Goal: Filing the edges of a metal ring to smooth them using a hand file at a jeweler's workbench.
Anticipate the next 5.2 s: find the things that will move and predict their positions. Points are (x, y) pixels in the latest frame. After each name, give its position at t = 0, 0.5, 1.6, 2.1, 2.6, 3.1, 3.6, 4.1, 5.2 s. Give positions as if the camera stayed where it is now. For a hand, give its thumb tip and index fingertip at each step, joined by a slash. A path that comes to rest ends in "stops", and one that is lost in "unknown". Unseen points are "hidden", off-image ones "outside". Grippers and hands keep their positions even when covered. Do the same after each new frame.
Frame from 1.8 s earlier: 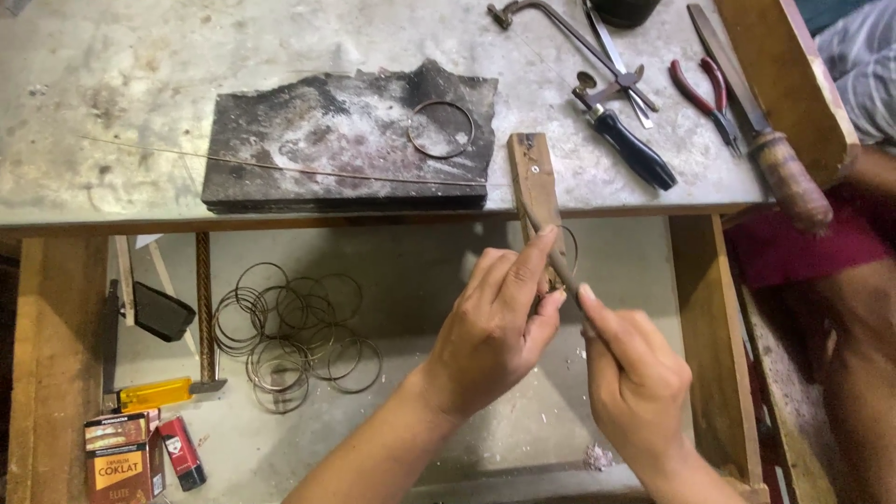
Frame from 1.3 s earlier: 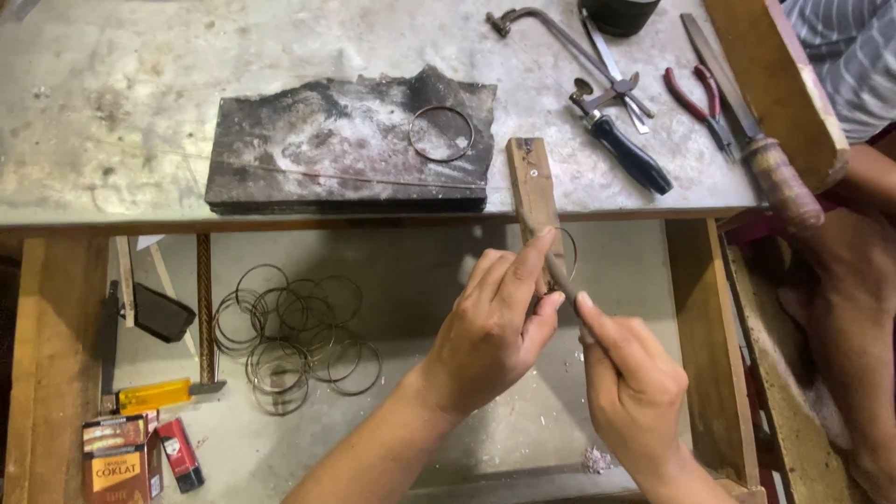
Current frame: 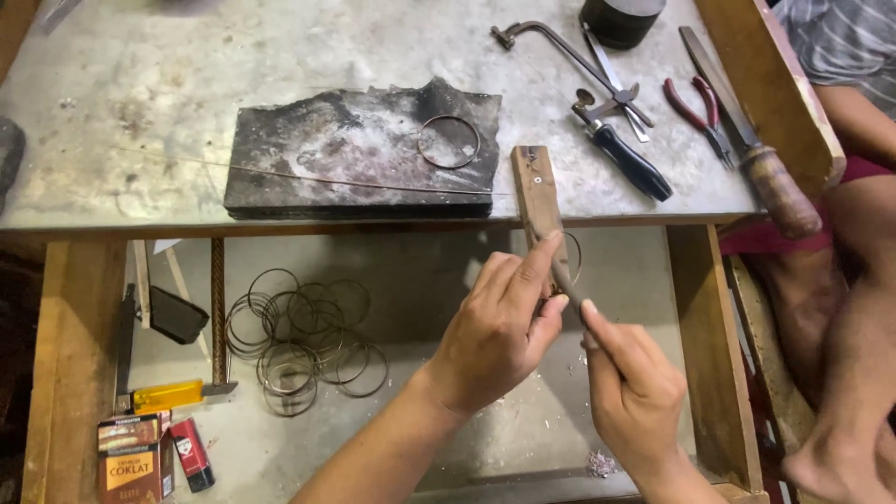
thin metal ring: (556, 260) (555, 258) (549, 262) (579, 302) (578, 328) (613, 394) (651, 393) (571, 301) (565, 279)
slim tapered hand file: (564, 279) (562, 278) (617, 317) (701, 216) (667, 226) (671, 245) (633, 254) (656, 284) (590, 285)
left hand: (562, 298)/(557, 236) (560, 296)/(553, 233) (561, 305)/(520, 259) (590, 352)/(548, 258) (596, 408)/(559, 261) (603, 409)/(620, 347) (613, 381)/(645, 369) (576, 327)/(575, 280) (563, 301)/(572, 250)
right hand: (594, 336)/(585, 308) (592, 338)/(583, 309) (611, 364)/(621, 328) (632, 312)/(613, 320) (626, 333)/(601, 355) (625, 346)/(600, 340) (598, 364)/(596, 372) (662, 343)/(658, 319) (616, 292)/(619, 283)

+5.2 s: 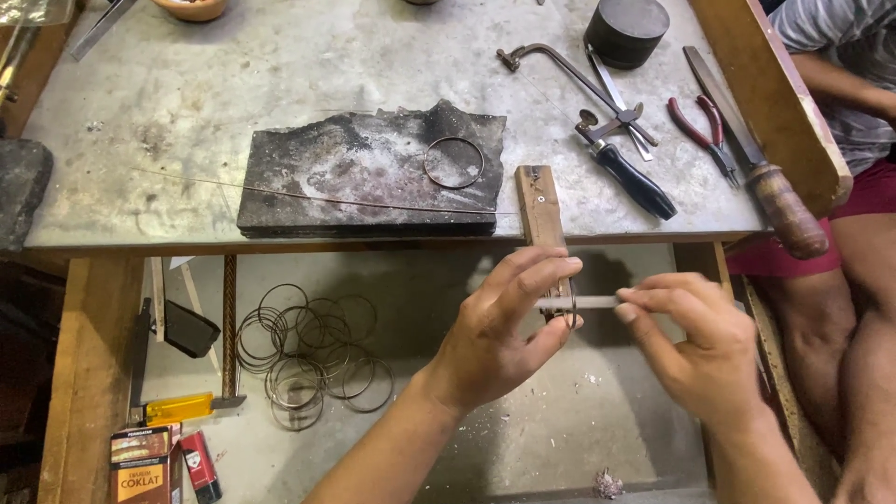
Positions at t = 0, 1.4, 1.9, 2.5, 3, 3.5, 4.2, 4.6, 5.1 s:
thin metal ring: (568, 297) (569, 334) (581, 375) (601, 357) (589, 377) (582, 368) (596, 361) (604, 363) (611, 365)
slim tapered hand file: (595, 302) (652, 301) (659, 340) (709, 346) (728, 341) (711, 326) (720, 325) (759, 350) (774, 371)
left hand: (567, 319)/(574, 269) (600, 353)/(566, 327) (579, 364)/(611, 342) (584, 360)/(586, 351) (568, 345)/(575, 332) (593, 371)/(603, 374) (575, 357)/(575, 356) (596, 371)/(605, 368) (610, 392)/(618, 380)
right hand: (621, 310)/(624, 300) (617, 350)/(591, 325) (601, 393)/(602, 392) (620, 368)/(612, 358) (638, 360)/(605, 338) (627, 352)/(604, 341) (641, 372)/(613, 353) (645, 370)/(637, 357) (644, 375)/(637, 372)

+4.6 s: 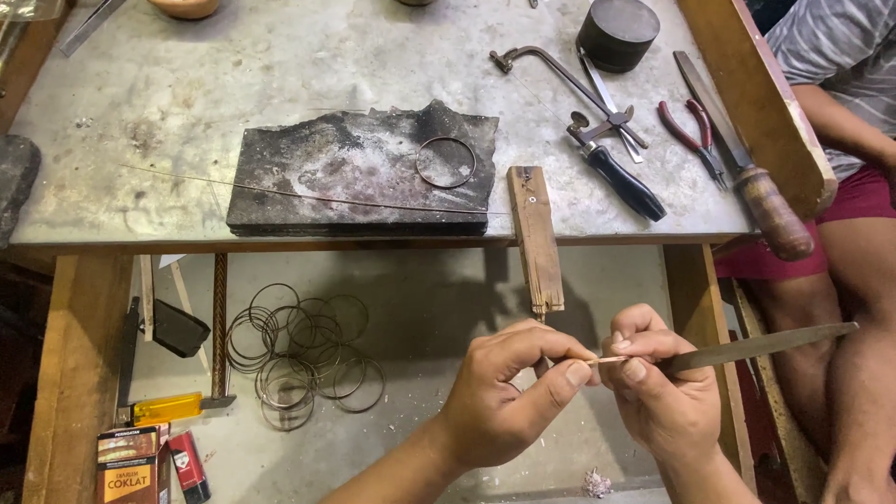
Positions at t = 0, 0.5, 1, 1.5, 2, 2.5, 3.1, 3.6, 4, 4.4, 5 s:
thin metal ring: (591, 361) (598, 364) (590, 363) (607, 375) (596, 372) (602, 393) (608, 393) (577, 339) (576, 316) (570, 315) (569, 307)
slim tapered hand file: (742, 349) (756, 369) (713, 380) (684, 294) (690, 312) (680, 315) (669, 310) (650, 293) (636, 282) (628, 319) (583, 324)
left hand: (581, 369)/(591, 366) (596, 390)/(604, 378) (591, 376)/(579, 384) (614, 408)/(606, 339) (619, 426)/(587, 316) (623, 452)/(616, 364) (632, 441)/(610, 361) (580, 361)/(579, 309) (581, 338)/(588, 293) (570, 337)/(580, 286) (571, 336)/(576, 274)
right hand: (631, 368)/(623, 356) (630, 373)/(623, 371) (608, 369)/(597, 365) (607, 332)/(597, 332) (597, 344)/(585, 360) (605, 364)/(584, 361) (594, 364)/(590, 370) (604, 333)/(580, 324) (657, 305)/(639, 300) (652, 313)/(640, 324) (604, 329)/(602, 321)

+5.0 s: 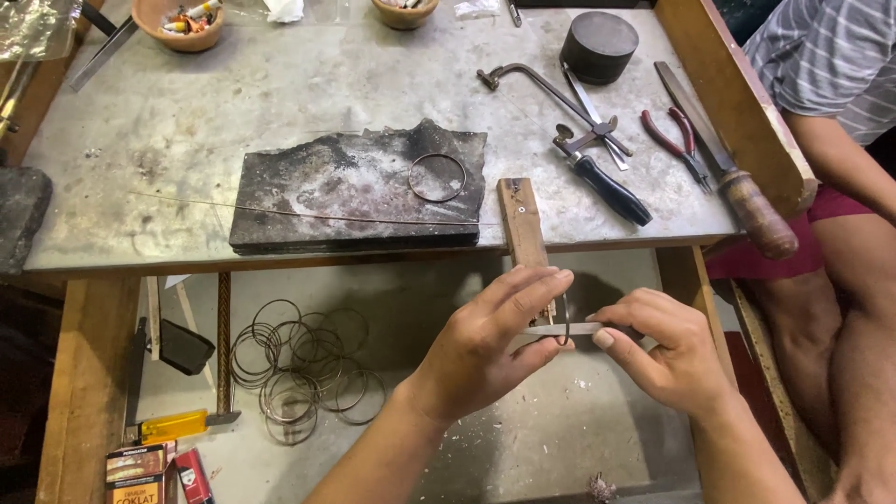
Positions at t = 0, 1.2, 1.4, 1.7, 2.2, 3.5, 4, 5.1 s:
thin metal ring: (559, 312) (561, 314) (561, 314) (560, 313) (560, 313) (578, 310) (565, 314) (569, 354)
slim tapered hand file: (577, 329) (568, 313) (570, 315) (577, 308) (589, 297) (579, 305) (600, 302) (655, 360)
left hand: (563, 341)/(563, 280) (560, 339)/(567, 279) (559, 339)/(568, 279) (554, 333)/(569, 280) (557, 334)/(572, 282) (565, 334)/(596, 282) (561, 334)/(579, 282) (544, 349)/(563, 346)
right hand: (597, 333)/(595, 326) (583, 318)/(580, 299) (590, 318)/(586, 298) (597, 316)/(592, 295) (606, 301)/(599, 290) (589, 320)/(595, 306) (620, 306)/(618, 289) (591, 371)/(579, 364)

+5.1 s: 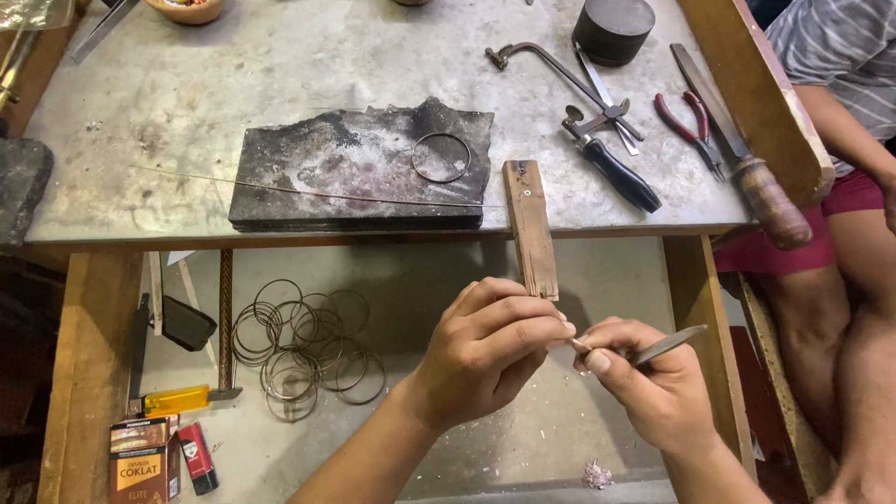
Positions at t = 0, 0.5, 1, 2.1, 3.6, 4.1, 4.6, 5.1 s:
thin metal ring: (571, 340) (570, 337) (573, 339) (581, 367) (593, 376) (590, 374) (590, 377) (581, 384)
slim tapered hand file: (659, 349) (668, 342) (672, 362) (699, 332) (727, 348) (723, 353) (724, 371) (721, 332)
left hand: (546, 334)/(566, 332) (552, 347)/(565, 346) (558, 340)/(558, 338) (571, 355)/(584, 360) (578, 369)/(594, 375) (578, 367)/(590, 367) (563, 344)/(571, 345) (566, 372)/(578, 355)
right hand: (593, 358)/(581, 351) (593, 353)/(585, 352) (593, 353)/(582, 341) (606, 343)/(587, 327) (613, 353)/(600, 348) (611, 348)/(600, 346) (613, 359)/(602, 342) (661, 413)/(614, 355)

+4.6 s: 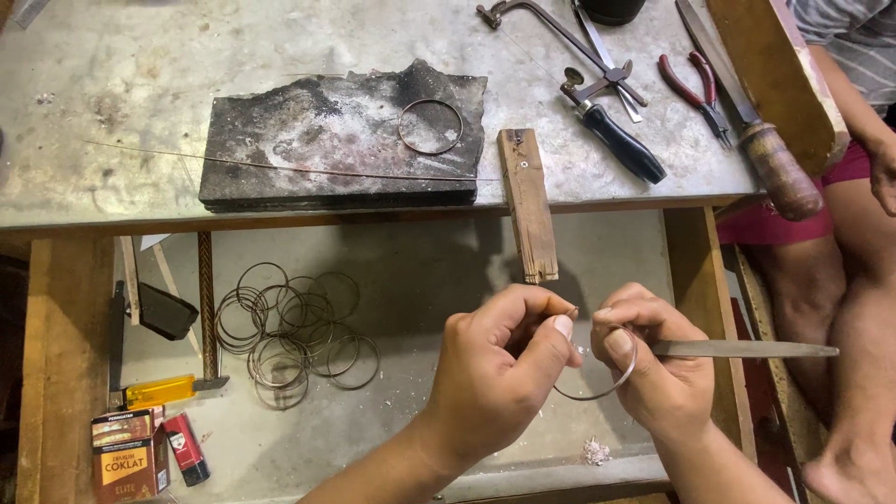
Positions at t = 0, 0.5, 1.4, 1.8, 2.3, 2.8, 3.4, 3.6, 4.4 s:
thin metal ring: (591, 358) (584, 369) (602, 341) (604, 344) (602, 348) (601, 343) (597, 337) (594, 333) (601, 355)
slim tapered hand file: (732, 349) (732, 309) (789, 361) (779, 359) (772, 363) (742, 387) (728, 360) (722, 366) (761, 310)
left hand: (563, 325)/(572, 326) (568, 356)/(581, 337) (593, 368)/(602, 349) (578, 346)/(594, 334) (594, 352)/(593, 348) (588, 350)/(589, 347) (583, 348)/(589, 344) (577, 343)/(584, 337) (575, 330)/(584, 330)
right hand: (614, 339)/(602, 321) (668, 396)/(616, 335) (644, 357)/(635, 343) (631, 353)/(618, 337) (627, 357)/(616, 344) (616, 351)/(609, 349) (612, 342)/(605, 340) (607, 337)/(600, 336) (651, 310)/(607, 304)

